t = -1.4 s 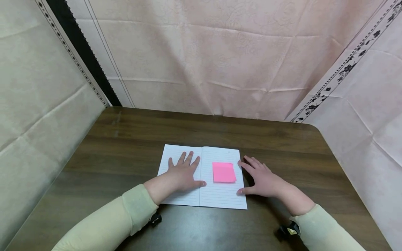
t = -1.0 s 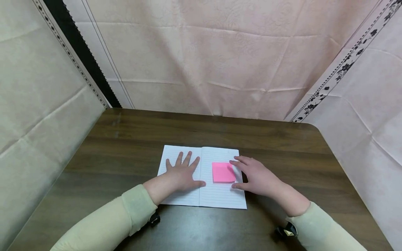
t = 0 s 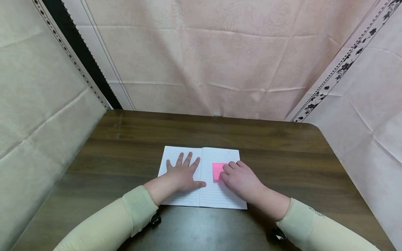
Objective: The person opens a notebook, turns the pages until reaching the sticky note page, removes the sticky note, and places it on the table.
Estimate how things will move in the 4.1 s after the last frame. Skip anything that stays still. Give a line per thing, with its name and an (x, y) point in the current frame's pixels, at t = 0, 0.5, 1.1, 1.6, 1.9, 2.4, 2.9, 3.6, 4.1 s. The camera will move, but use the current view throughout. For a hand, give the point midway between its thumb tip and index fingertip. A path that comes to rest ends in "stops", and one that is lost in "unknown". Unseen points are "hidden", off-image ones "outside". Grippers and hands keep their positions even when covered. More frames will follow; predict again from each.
pink sticky note: (219, 172) (219, 169) (218, 168) (220, 161) (227, 154) (250, 154) (257, 161) (257, 166) (257, 166)
right hand: (225, 179) (225, 175) (224, 173) (227, 166) (234, 160) (255, 159) (261, 167) (251, 166) (251, 165)

